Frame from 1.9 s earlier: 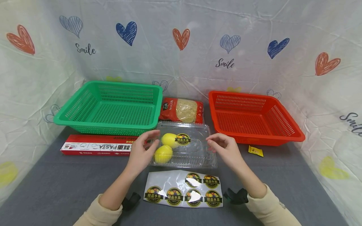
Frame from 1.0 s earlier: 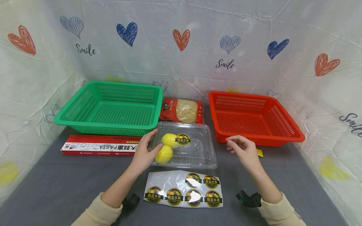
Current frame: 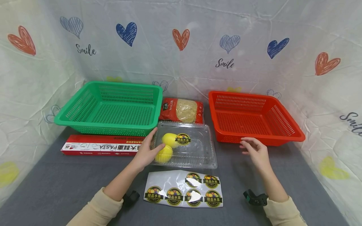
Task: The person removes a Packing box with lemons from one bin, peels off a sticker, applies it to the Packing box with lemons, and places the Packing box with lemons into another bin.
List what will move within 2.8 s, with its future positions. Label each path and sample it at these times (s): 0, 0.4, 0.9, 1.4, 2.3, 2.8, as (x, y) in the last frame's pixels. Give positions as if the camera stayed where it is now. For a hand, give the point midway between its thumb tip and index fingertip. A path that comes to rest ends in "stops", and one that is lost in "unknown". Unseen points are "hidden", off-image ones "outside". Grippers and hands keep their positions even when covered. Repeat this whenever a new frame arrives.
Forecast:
right hand: (241, 140) (245, 140) (252, 137) (255, 136) stops

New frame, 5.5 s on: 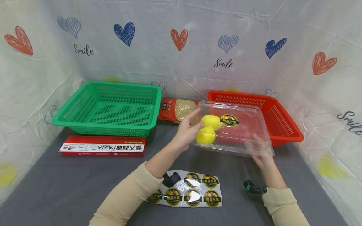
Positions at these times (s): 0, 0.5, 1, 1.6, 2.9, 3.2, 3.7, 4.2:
clear plastic box with lemons: (232, 127) (241, 124) (245, 120) (246, 114) (246, 115) (246, 116) (245, 117) (241, 117)
left hand: (201, 115) (210, 111) (215, 107) (217, 102) (224, 105) (226, 107) (227, 109) (230, 112)

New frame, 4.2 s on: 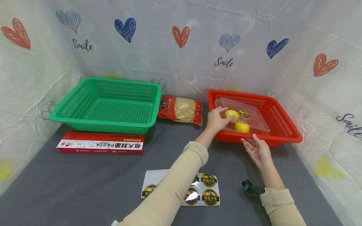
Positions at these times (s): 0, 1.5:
left hand: (230, 112) (229, 122)

